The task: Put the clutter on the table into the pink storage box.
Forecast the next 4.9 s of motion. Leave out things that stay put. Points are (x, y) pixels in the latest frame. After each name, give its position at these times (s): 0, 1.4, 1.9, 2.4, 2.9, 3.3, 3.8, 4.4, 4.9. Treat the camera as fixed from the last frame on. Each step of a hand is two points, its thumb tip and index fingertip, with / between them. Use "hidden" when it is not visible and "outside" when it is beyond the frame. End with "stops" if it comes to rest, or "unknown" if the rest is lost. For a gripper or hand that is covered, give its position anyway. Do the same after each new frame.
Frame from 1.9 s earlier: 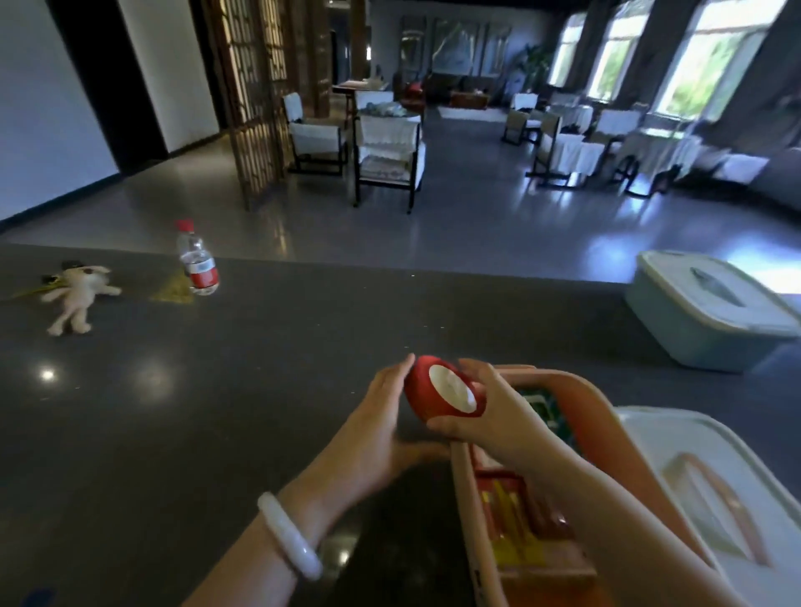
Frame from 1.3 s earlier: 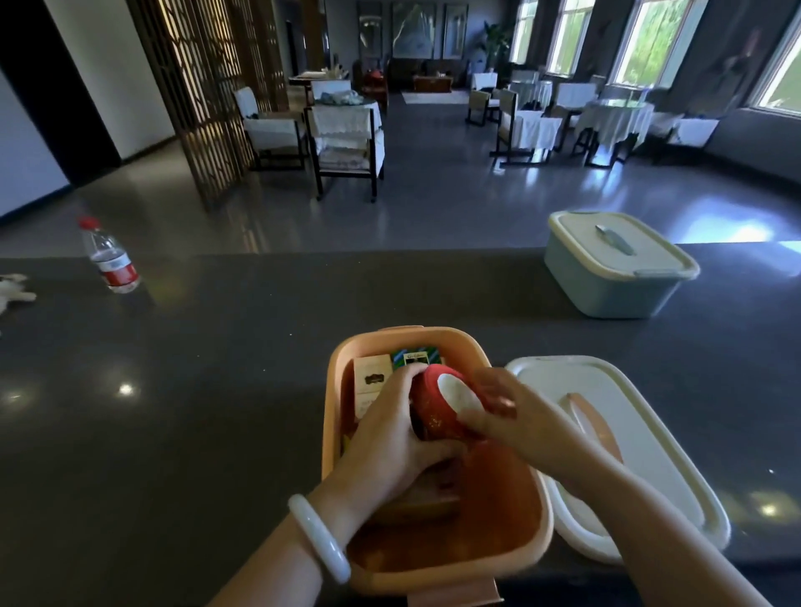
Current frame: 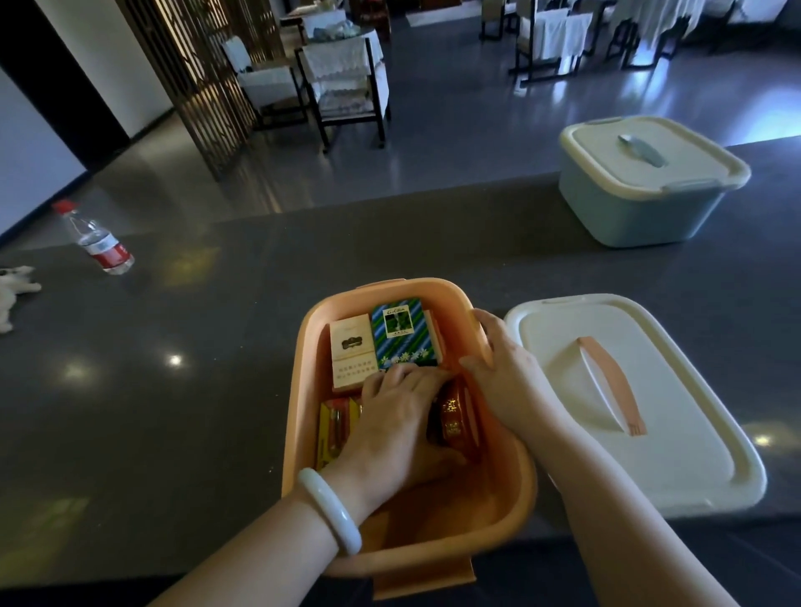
blue ointment tube: outside outside outside outside outside outside outside outside (93, 387)
black pen: outside outside outside outside outside outside outside outside (103, 357)
left hand: (473, 447)/(464, 362) (459, 418)/(439, 343) (312, 367)/(302, 333) (104, 424)/(82, 393) outside outside outside outside (68, 402)/(65, 389)
right hand: (463, 351)/(471, 305) (454, 354)/(470, 305) (370, 327)/(377, 289) (111, 397)/(122, 355) outside outside outside (12, 437)/(7, 430) (123, 378)/(120, 366)

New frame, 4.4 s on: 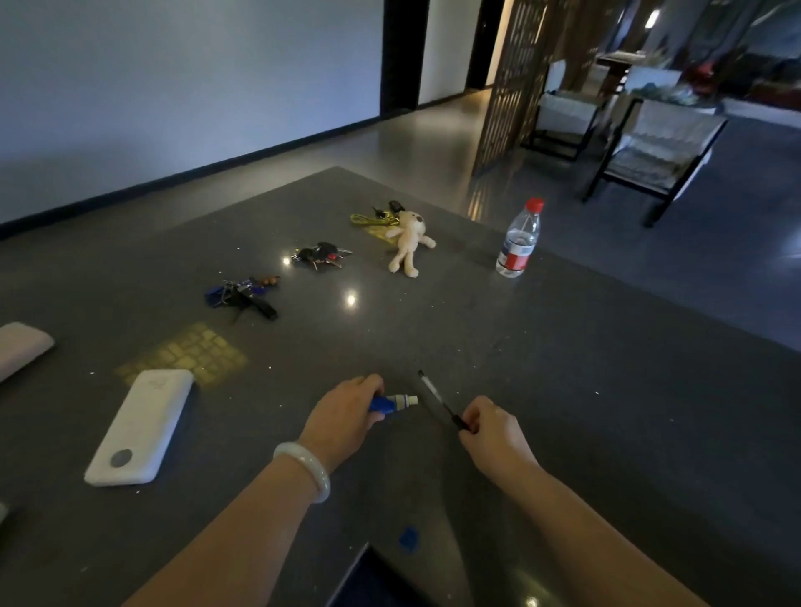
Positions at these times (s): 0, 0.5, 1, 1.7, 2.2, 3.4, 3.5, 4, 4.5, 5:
blue ointment tube: (388, 403) (584, 453) outside outside outside outside outside outside outside outside
black pen: (444, 403) (668, 462) outside outside outside outside stops
left hand: (385, 413)/(381, 398) (608, 484)/(601, 460) outside outside outside outside outside outside outside outside
right hand: (463, 429)/(462, 419) (700, 515)/(696, 494) outside outside outside outside outside outside outside outside

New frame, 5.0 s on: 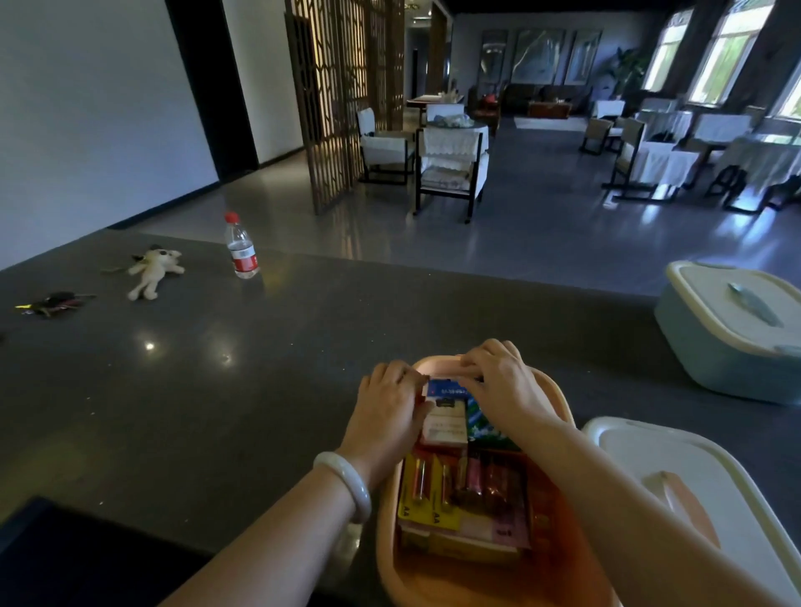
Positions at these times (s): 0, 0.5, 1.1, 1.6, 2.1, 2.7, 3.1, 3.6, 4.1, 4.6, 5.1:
blue ointment tube: (446, 389) (462, 389) stops
water bottle with red cap: (242, 247) (242, 247) (242, 247) (242, 247) (236, 248) (242, 306) (259, 339) (411, 344) (509, 469) (497, 543) (483, 550)
left hand: (437, 395)/(431, 378) (258, 393)/(249, 369) (157, 321)/(154, 299) (206, 318)/(200, 297) (212, 316)/(205, 297) (213, 342)/(214, 323) (245, 357)/(252, 337) (389, 389)/(391, 402) (471, 452)/(478, 421) (479, 527)/(476, 478) (470, 553)/(467, 508)
right hand: (462, 369)/(459, 355) (318, 377)/(321, 353) (201, 311)/(222, 299) (227, 291)/(253, 276) (224, 265)/(240, 255) (232, 331)/(245, 305) (239, 363)/(264, 343) (378, 376)/(409, 344) (492, 530)/(507, 455) outside/(499, 510) (476, 589)/(467, 498)

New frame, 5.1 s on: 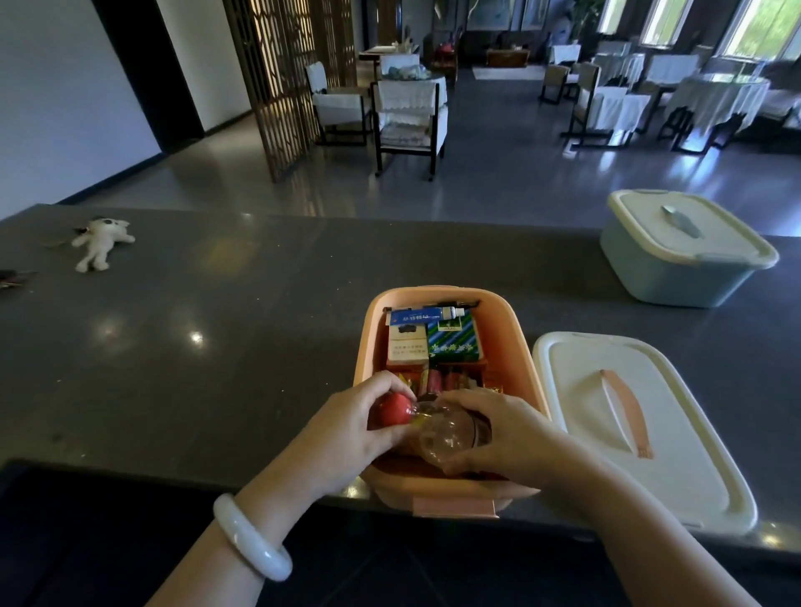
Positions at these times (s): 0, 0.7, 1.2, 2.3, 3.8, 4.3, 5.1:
water bottle with red cap: (438, 427) (422, 448) (423, 456) (422, 456) hidden hidden hidden
black and red key bunch: (11, 279) (11, 279) (11, 279) (11, 279) (11, 279) (11, 279) outside
left hand: (425, 428)/(424, 397) (406, 461)/(416, 429) (399, 453)/(409, 432) (393, 444)/(408, 433) (63, 313)/(64, 286) outside outside
right hand: (436, 462)/(426, 396) (424, 466)/(412, 420) (425, 463)/(416, 422) (434, 458)/(422, 422) (112, 292)/(133, 275) (16, 282)/(41, 265) outside

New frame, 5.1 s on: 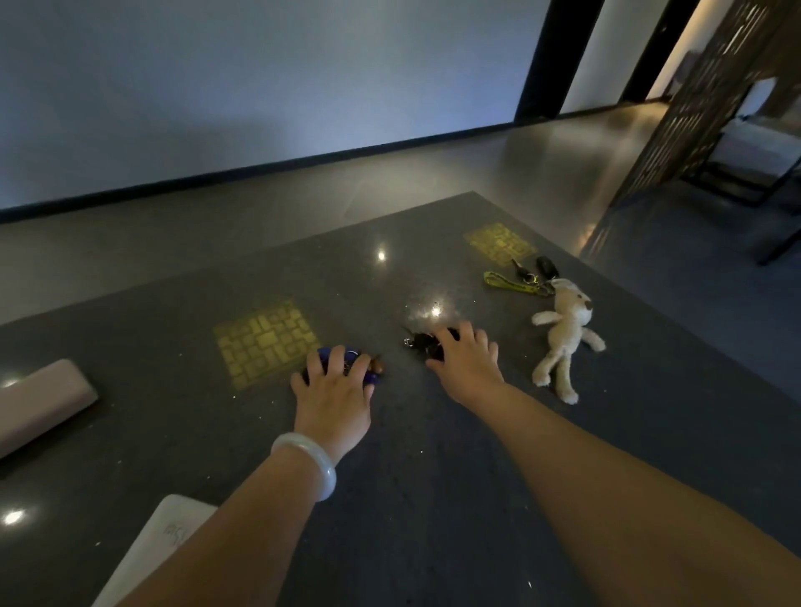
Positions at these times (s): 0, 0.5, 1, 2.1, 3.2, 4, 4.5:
key bunch with blue fob: (340, 367) (448, 499) outside hidden hidden hidden hidden
black and red key bunch: (433, 342) (535, 485) outside hidden hidden hidden hidden
left hand: (371, 383)/(366, 352) (455, 474)/(457, 457) outside unknown
right hand: (428, 356)/(433, 326) (530, 500)/(546, 477) outside unknown

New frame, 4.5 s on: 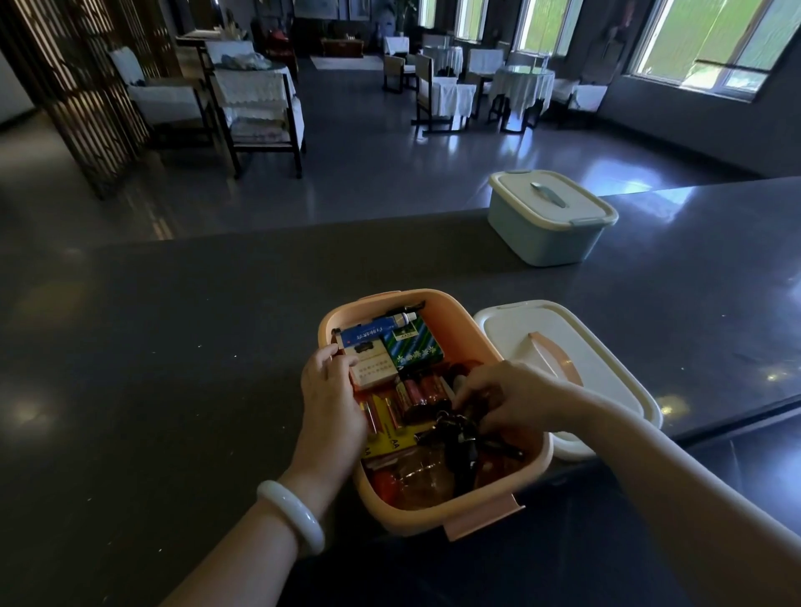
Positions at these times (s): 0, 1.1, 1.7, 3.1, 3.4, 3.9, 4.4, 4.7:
teddy bear keychain with keys: outside outside outside outside outside (62, 383) (112, 373) (149, 329)
left hand: (363, 388)/(359, 354) (358, 385)/(352, 358) (144, 408)/(119, 384) outside outside outside (5, 380)/(4, 376) (39, 338)/(49, 342)
right hand: (477, 427)/(451, 411) (398, 356)/(409, 356) (148, 355)/(159, 344) outside outside outside (73, 386)/(76, 369) (114, 338)/(109, 325)

